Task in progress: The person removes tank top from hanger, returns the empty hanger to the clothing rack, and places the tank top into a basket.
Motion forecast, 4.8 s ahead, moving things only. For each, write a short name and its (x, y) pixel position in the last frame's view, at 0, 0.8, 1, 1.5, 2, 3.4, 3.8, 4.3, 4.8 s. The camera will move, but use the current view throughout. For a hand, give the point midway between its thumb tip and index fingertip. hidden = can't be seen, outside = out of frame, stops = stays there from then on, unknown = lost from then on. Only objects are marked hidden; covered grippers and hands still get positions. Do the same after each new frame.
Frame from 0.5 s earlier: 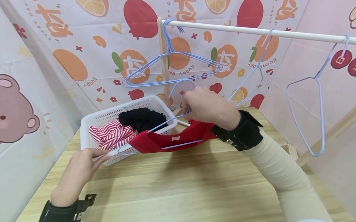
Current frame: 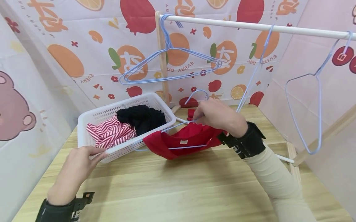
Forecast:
red tank top: (184, 141) (190, 144) (190, 144) (193, 142) (192, 143) (194, 142) (193, 143) (193, 142) (190, 143)
blue wire hanger: (186, 133) (196, 141) (196, 141) (199, 139) (198, 141) (199, 141) (200, 141) (198, 142) (196, 143)
left hand: (96, 153) (96, 154) (96, 153) (96, 154) (96, 155) (123, 143) (158, 142) (163, 144) (163, 145)
right hand: (185, 123) (195, 134) (194, 134) (198, 131) (197, 133) (196, 132) (197, 132) (195, 133) (192, 133)

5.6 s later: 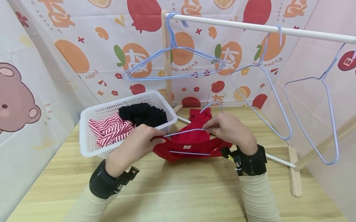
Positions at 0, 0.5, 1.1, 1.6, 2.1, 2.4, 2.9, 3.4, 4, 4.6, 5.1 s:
blue wire hanger: (199, 140) (203, 138) (205, 136) (207, 135) (208, 133) (206, 134) (203, 135) (203, 135) (195, 140) (191, 142) (188, 145)
left hand: (157, 140) (153, 138) (151, 137) (148, 138) (146, 138) (144, 136) (149, 139) (150, 141) (154, 141) (157, 145) (159, 146)
right hand: (196, 130) (200, 129) (205, 126) (207, 125) (208, 123) (207, 124) (203, 125) (203, 125) (196, 130) (194, 131) (194, 134)

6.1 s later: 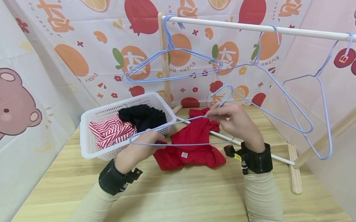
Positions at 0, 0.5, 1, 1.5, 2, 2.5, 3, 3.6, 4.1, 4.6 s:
blue wire hanger: (195, 129) (193, 135) (186, 126) (184, 106) (192, 90) (201, 78) (206, 68) (205, 60) (207, 73) (206, 73)
right hand: (201, 118) (197, 121) (189, 108) (186, 90) (194, 72) (201, 63) (210, 53) (209, 45) (208, 55) (204, 58)

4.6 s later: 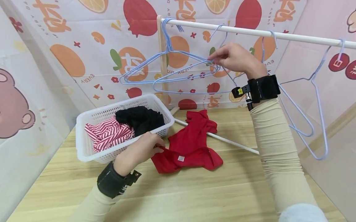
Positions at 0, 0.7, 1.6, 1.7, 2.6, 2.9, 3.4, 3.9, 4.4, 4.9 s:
left hand: (155, 151) (156, 151) (157, 151) (158, 151) (156, 149) (145, 141) (119, 142) (106, 151) stops
right hand: (203, 60) (210, 69) (200, 107) (199, 109) (197, 118) (197, 118) (197, 119) (199, 123) (199, 125) (192, 124)

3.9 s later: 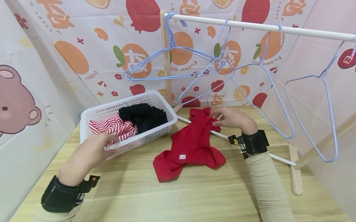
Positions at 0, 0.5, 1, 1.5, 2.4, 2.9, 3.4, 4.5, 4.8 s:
right hand: (202, 122) (202, 124) (195, 123) (189, 125) (194, 128) (197, 123) (197, 118) (194, 117) (193, 117)

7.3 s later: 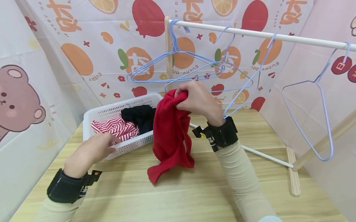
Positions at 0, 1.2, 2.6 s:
red tank top: (171, 134) (147, 126) (136, 90)
right hand: (167, 103) (139, 89) (127, 46)

